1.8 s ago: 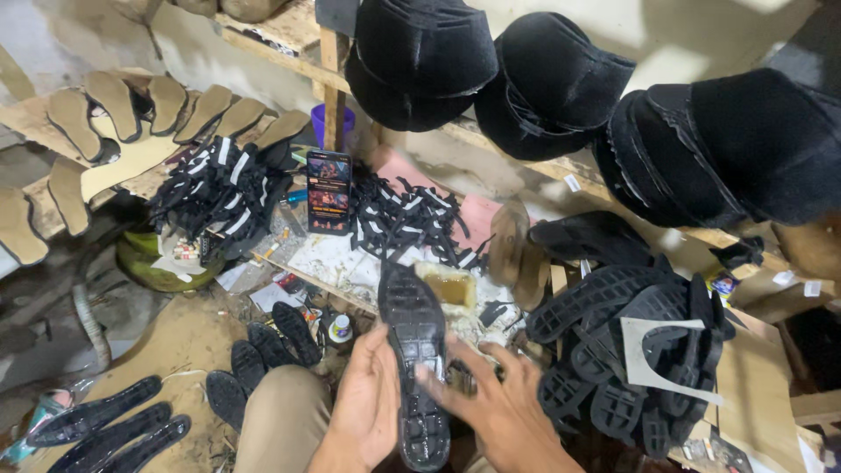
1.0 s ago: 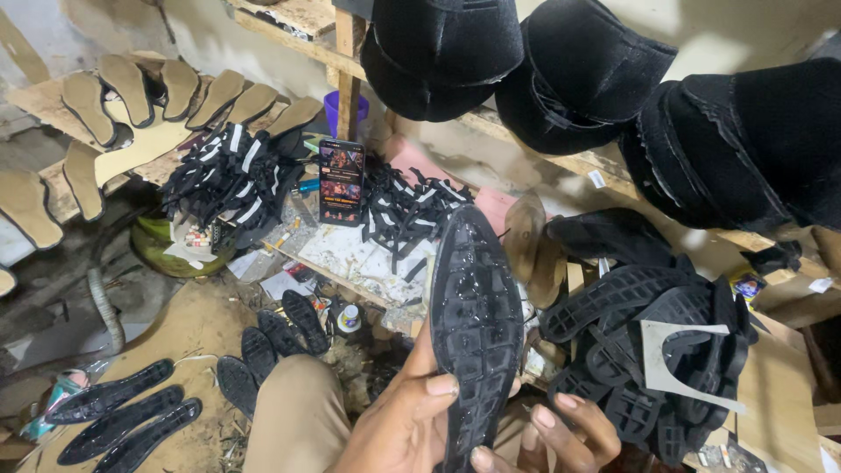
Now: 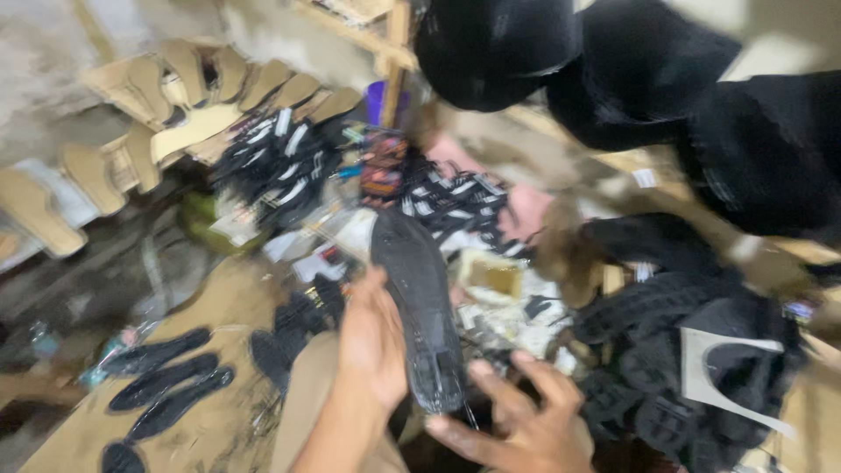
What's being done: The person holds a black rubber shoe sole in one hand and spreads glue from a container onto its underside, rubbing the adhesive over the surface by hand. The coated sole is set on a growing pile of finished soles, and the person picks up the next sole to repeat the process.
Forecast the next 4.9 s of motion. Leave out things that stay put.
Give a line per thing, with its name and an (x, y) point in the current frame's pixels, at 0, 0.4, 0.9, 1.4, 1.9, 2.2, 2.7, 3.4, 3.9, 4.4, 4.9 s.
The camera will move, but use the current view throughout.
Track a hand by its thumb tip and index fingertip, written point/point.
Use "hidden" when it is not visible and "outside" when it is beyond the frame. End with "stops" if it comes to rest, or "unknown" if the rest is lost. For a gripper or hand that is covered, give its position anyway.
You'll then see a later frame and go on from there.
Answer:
black rubber shoe sole: (418, 310) (166, 356) (130, 411) (177, 410) (251, 392) stops
black rubber shoe sole: (631, 302) (631, 302) (631, 302) (631, 302) (631, 302) (630, 308) (595, 287) (498, 359) (430, 338) (430, 323) (463, 324)
grey sheet offcut with curved cutout: (703, 368) (703, 368) (703, 368) (703, 368) (703, 368) (703, 357) (531, 421) hidden hidden hidden hidden
left hand: (382, 269)/(423, 255) (116, 331)/(147, 316) (68, 411)/(97, 386) (126, 425)/(136, 411) (469, 301)/(477, 285) (628, 308)/(619, 281) (606, 314)/(605, 279) (486, 414)/(492, 331) (431, 338)/(436, 306) (428, 312)/(441, 294) (466, 308)/(480, 284)
right hand: (477, 433)/(452, 416) (537, 390)/(527, 356) (506, 392)/(501, 343) (511, 408)/(509, 359) (577, 375)/(627, 327) (657, 387)/(736, 353) (596, 445)/(665, 394) (551, 358)/(612, 296) (496, 310)/(506, 275) (506, 311)/(491, 291) (519, 344)/(491, 316)

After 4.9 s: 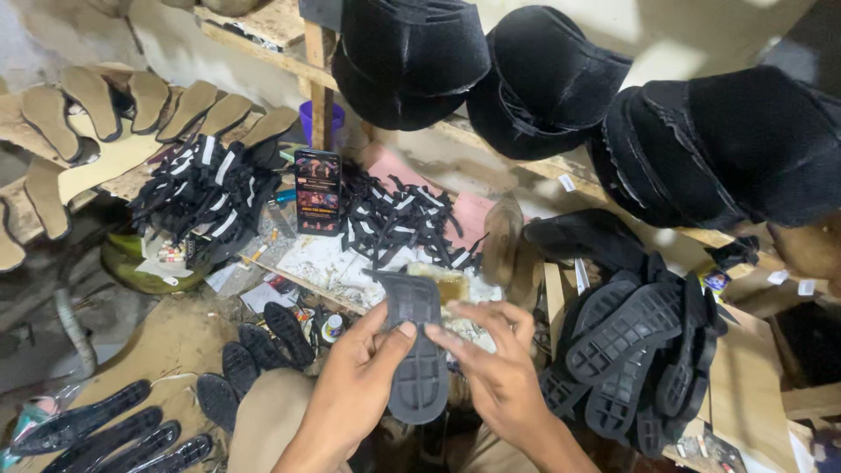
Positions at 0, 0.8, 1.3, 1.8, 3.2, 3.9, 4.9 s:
black rubber shoe sole: (415, 342) (360, 295) (400, 281) (403, 378) (403, 380) (385, 369) (395, 366)
left hand: (410, 329)/(423, 302) (410, 329)/(346, 290) (374, 327)/(340, 256) (400, 362)/(396, 323) (405, 388)/(413, 334) (380, 373)/(373, 332) (394, 364)/(391, 317)
right hand: (468, 356)/(436, 334) (465, 385)/(438, 353) (476, 360)/(506, 311) (433, 363)/(455, 298) (485, 350)/(436, 353) (451, 309)/(453, 297) (443, 310)/(441, 284)

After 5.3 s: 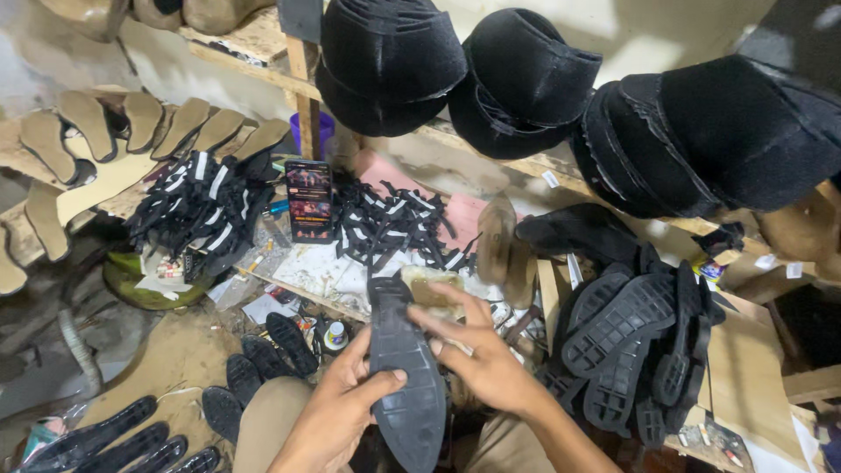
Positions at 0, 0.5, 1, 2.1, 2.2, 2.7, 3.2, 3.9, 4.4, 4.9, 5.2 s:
black rubber shoe sole: (403, 372) (407, 368) (405, 359) (350, 308) (342, 301) (366, 311) (417, 360) (430, 334) (390, 358) (386, 362) (379, 365)
left hand: (400, 378)/(398, 320) (402, 358)/(405, 313) (413, 366)/(414, 316) (381, 325)/(327, 288) (371, 321)/(317, 282) (375, 290)/(347, 242) (431, 339)/(436, 305) (426, 353)/(428, 307) (395, 357)/(390, 297) (390, 347)/(386, 303) (380, 347)/(375, 307)
right hand: (446, 351)/(418, 324) (454, 353)/(428, 342) (467, 333)/(437, 321) (445, 392)/(417, 353) (436, 401)/(396, 362) (437, 308)/(443, 298) (478, 323)/(454, 314) (453, 356)/(478, 280) (473, 363)/(424, 360) (454, 392)/(416, 386) (446, 397)/(407, 396)

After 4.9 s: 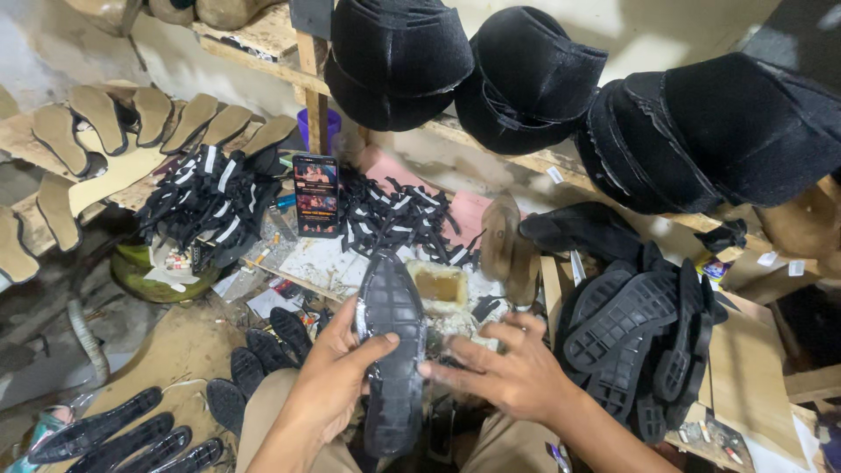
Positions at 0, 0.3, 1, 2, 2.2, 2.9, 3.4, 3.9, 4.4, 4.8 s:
black rubber shoe sole: (390, 352) (383, 355) (394, 349) (382, 327) (385, 350) (388, 347) (401, 348) (403, 363) (189, 364) outside
left hand: (394, 337)/(391, 295) (384, 337)/(380, 299) (395, 363)/(377, 304) (333, 288)/(372, 272) (318, 307)/(381, 279) (339, 306)/(382, 274) (345, 303)/(398, 276) (347, 309)/(401, 286) (115, 347)/(172, 322) outside
right hand: (456, 382)/(420, 376) (449, 388)/(410, 385) (453, 336)/(424, 309) (432, 358)/(442, 297) (433, 329)/(439, 274) (453, 317)/(452, 311) (435, 380)/(381, 378) (467, 353)/(387, 326) (461, 366)/(436, 328) (406, 333)/(407, 271)

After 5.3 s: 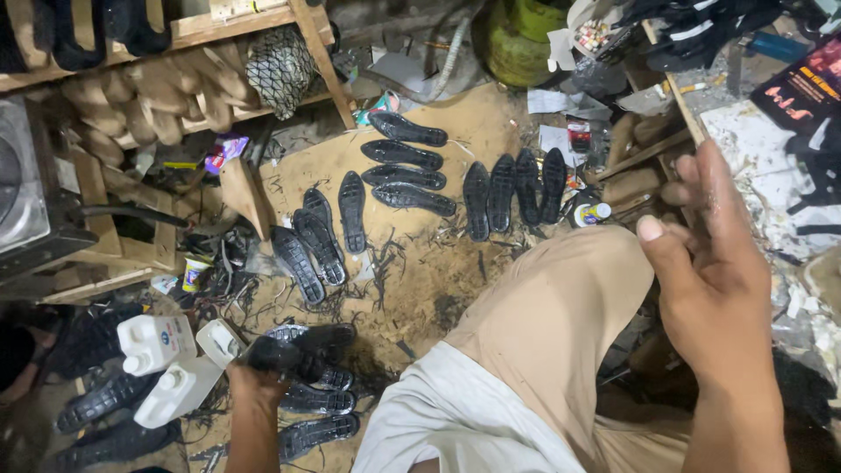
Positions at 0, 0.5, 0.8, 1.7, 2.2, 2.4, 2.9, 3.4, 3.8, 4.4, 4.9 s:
black rubber shoe sole: (282, 357) (288, 420) (282, 436) hidden hidden hidden hidden hidden hidden hidden hidden
black rubber shoe sole: outside outside outside outside outside outside outside (754, 337) (748, 302) (753, 302) (799, 314)
left hand: (233, 335)/(265, 325) (244, 404)/(254, 393) (242, 401)/(256, 392) (800, 247)/(807, 233) outside outside outside (752, 353)/(783, 293) (739, 338)/(776, 284) (750, 330)/(783, 288) outside
right hand: (644, 225)/(710, 146) (616, 243)/(667, 166) (613, 260)/(658, 176) (830, 388)/outside outside outside outside outside outside outside outside

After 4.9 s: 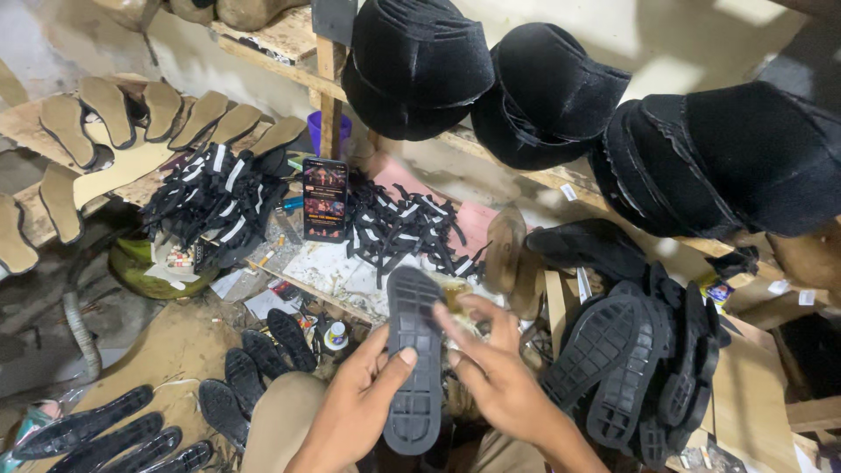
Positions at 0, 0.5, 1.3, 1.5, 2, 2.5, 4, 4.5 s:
black rubber shoe sole: (414, 360) (410, 353) (413, 332) (406, 321) (436, 307) (434, 380) (400, 385) (404, 379)
left hand: (411, 355)/(422, 325) (401, 334)/(414, 313) (414, 340)/(396, 294) (416, 337)/(368, 294) (422, 358)/(398, 284) (429, 332)/(414, 298) (394, 375)/(398, 337) (402, 388)/(410, 340)
right hand: (459, 365)/(441, 321) (459, 395)/(439, 391) (492, 377)/(459, 355) (477, 398)/(453, 380) (490, 389)/(486, 357) (451, 386)/(483, 320) (472, 341)/(444, 313) (457, 337)/(442, 321)

